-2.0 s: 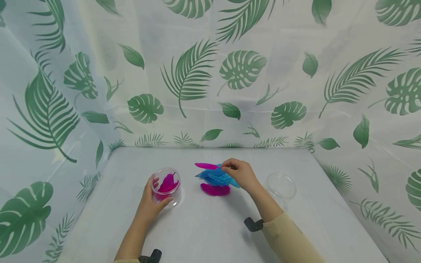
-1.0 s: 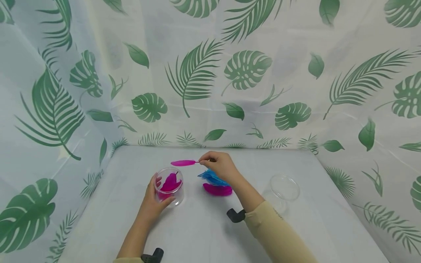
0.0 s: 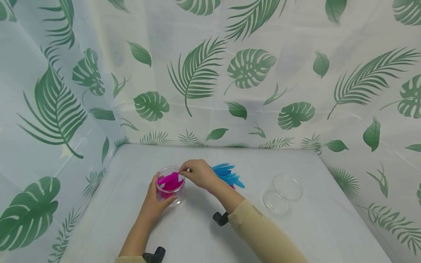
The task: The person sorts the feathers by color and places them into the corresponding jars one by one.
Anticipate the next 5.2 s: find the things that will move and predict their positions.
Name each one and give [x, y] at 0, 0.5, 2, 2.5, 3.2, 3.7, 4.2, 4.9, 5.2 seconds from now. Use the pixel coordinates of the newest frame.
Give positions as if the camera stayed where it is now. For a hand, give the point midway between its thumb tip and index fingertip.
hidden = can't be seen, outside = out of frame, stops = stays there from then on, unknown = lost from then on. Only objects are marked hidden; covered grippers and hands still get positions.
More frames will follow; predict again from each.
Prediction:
magenta feather: hidden hidden [219, 188] [219, 188] [218, 190] [218, 189] [220, 186] [222, 179] [217, 167]
right hand: [187, 174] [183, 179] [239, 191] [240, 193] [240, 192] [238, 188] [239, 183] [241, 176] [238, 164]

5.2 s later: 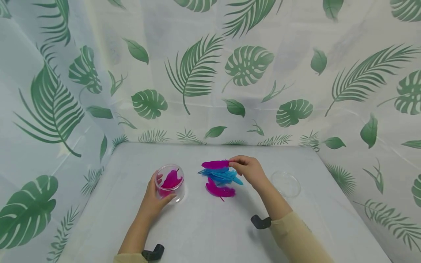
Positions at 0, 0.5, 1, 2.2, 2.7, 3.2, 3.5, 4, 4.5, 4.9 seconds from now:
magenta feather: [215, 164] [191, 157] [172, 172] hidden hidden hidden hidden hidden hidden hidden
right hand: [236, 162] [212, 154] [189, 167] [203, 167] [238, 183] [238, 190] stops

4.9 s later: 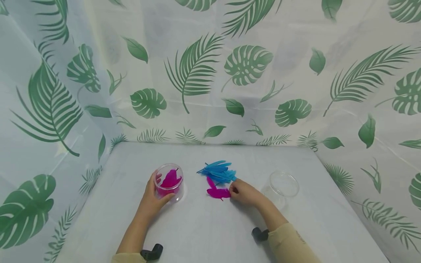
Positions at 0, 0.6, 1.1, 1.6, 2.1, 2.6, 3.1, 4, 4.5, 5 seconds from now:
broad magenta feather: [219, 193] [218, 186] [204, 160] [181, 160] [169, 175] [170, 180] [171, 179] hidden hidden hidden
right hand: [238, 193] [237, 182] [225, 158] [202, 155] [184, 168] [181, 175] [186, 169] [228, 184] [228, 198] [230, 197]

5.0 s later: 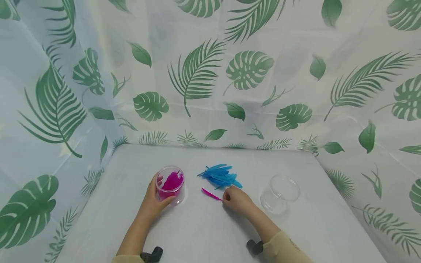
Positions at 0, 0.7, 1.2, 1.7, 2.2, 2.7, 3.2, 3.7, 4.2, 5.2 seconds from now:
narrow magenta feather: [210, 194] [213, 188] [208, 166] [187, 162] [174, 179] [171, 183] hidden hidden hidden hidden
left hand: [174, 184] [175, 185] [175, 185] [175, 185] [175, 185] [174, 185] [175, 185] [175, 185] [175, 185] [211, 174]
right hand: [230, 200] [234, 189] [230, 166] [210, 159] [191, 174] [183, 181] [211, 167] [293, 173] [299, 187] [294, 190]

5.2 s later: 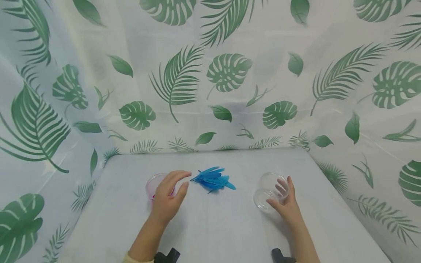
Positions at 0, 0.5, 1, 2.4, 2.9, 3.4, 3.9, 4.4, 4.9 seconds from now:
thin blue feather: hidden [212, 172] [211, 172] [238, 163] [264, 189] [266, 197] [262, 200] stops
left hand: [196, 178] [209, 173] [208, 176] [232, 162] [263, 182] [269, 191] [228, 162] [205, 181] [202, 182]
right hand: [285, 187] [284, 188] [282, 188] [273, 189] stops

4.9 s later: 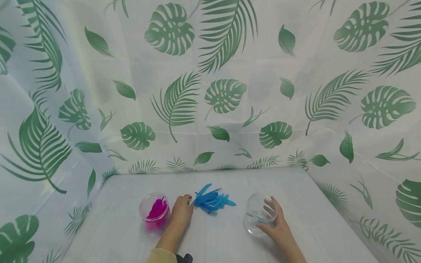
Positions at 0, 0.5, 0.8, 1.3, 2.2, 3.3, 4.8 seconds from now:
blue feather: [203, 191] [207, 191] [209, 194] [214, 193] [252, 189] [258, 215] [258, 215]
left hand: [200, 201] [199, 202] [200, 202] [205, 198] [242, 186] [249, 192] [201, 200]

